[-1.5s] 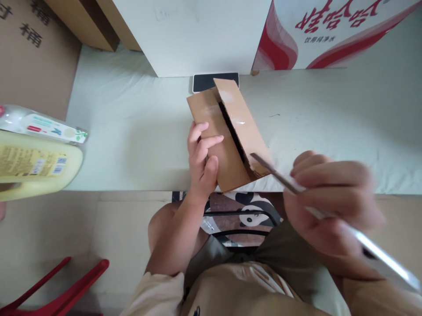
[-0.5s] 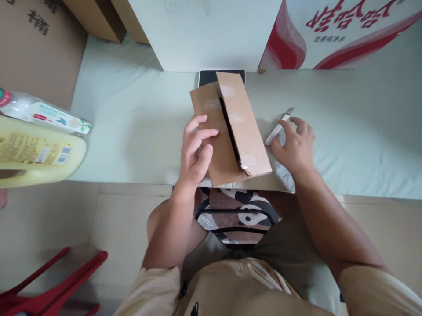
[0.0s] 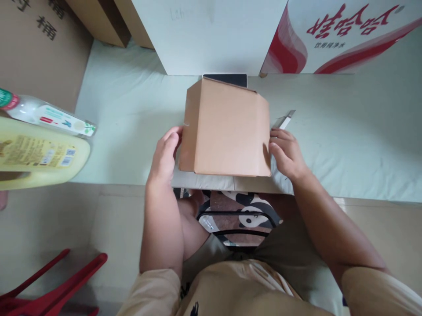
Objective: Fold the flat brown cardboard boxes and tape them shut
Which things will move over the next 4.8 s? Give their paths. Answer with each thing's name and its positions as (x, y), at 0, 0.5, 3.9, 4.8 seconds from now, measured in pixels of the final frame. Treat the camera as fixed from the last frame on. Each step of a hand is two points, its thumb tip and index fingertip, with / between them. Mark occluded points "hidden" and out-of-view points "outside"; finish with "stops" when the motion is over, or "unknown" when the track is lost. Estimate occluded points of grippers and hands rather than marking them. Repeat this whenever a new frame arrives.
small brown cardboard box: (226, 128) (234, 119) (264, 172) (252, 137)
left hand: (175, 131)/(187, 131) (191, 134)/(182, 124) (209, 140)/(203, 140) (201, 143)/(202, 129)
right hand: (268, 143)/(261, 151) (281, 175)/(264, 125) (297, 134)/(289, 133) unknown

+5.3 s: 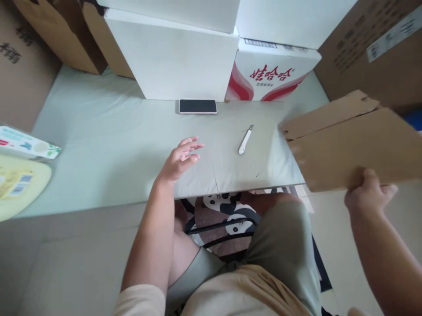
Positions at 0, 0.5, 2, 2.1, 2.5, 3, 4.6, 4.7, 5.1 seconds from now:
small brown cardboard box: (353, 145) (307, 77) (307, 77) (307, 77) (307, 77) (307, 77) hidden hidden hidden
small brown cardboard box: (111, 46) (111, 46) hidden hidden (107, 93) (214, 138) (203, 129) (214, 134) (214, 138)
left hand: (200, 157)/(204, 147) (202, 150)/(205, 149) (126, 141)/(140, 142) (125, 141)/(139, 142) (76, 158)/(89, 149) (166, 133)/(168, 132) (173, 129)/(185, 139) (197, 140)/(200, 151) (191, 136)/(184, 125)
right hand: (362, 171)/(371, 171) (298, 112)/(288, 122) unknown

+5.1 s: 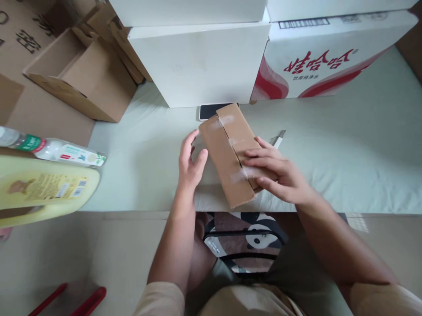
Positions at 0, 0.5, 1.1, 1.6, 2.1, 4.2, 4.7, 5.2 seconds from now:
small brown cardboard box: (233, 154) (233, 167) (237, 167) (244, 167) (243, 165) (243, 163) (239, 164) (228, 154)
white utility knife: (278, 141) (278, 141) (281, 138) (244, 168) (236, 163) (338, 141) (290, 148) (290, 153)
left hand: (208, 149)/(202, 136) (208, 156)/(208, 142) (208, 156)/(210, 142) (220, 160)/(218, 143) (222, 161)/(215, 149) (215, 159)/(209, 148) (208, 163)/(205, 152) (184, 152)/(195, 150)
right hand: (252, 181)/(240, 165) (257, 173)/(250, 175) (271, 150)/(275, 147) (262, 181)/(248, 172) (253, 175)/(238, 169) (326, 167)/(318, 151) (275, 176)/(273, 172) (254, 190)/(251, 175)

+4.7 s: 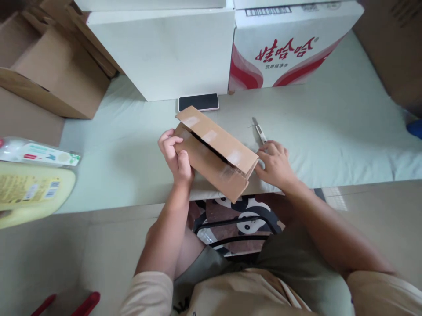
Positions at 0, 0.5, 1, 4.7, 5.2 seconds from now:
small brown cardboard box: (215, 153) (209, 143) (223, 133) (240, 140) (400, 124)
white utility knife: (262, 134) (264, 147) stops
left hand: (183, 153)/(181, 143) (160, 144)/(173, 143) (182, 154)/(177, 140) (170, 132)/(183, 133) (169, 139)/(178, 144)
right hand: (253, 162)/(252, 160) (232, 176)/(232, 164) (237, 168)/(243, 165) (275, 155)/(284, 163) (421, 169)/outside

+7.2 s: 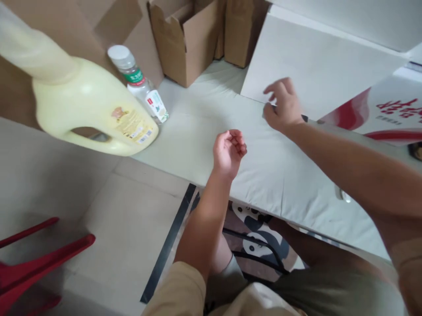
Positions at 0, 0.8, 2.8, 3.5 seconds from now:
small brown cardboard box: (186, 42) (193, 54) (298, 173) (290, 177)
left hand: (228, 131)/(239, 135) (203, 132)/(213, 138) (291, 139)/(280, 131) (279, 138)/(290, 137)
right hand: (264, 107)/(262, 95) (200, 70)/(195, 70) (344, 201)/(378, 188) (341, 220)/(343, 187)

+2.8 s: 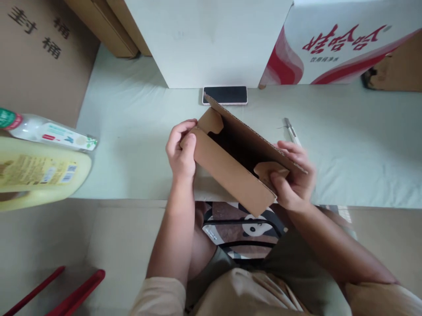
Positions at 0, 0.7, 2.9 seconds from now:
small brown cardboard box: (243, 156) (238, 165) (277, 129)
left hand: (194, 133)/(193, 124) (194, 133)/(204, 128) (230, 141)/(227, 162)
right hand: (271, 179)/(281, 161) (276, 199)/(273, 163) (302, 158)/(302, 128)

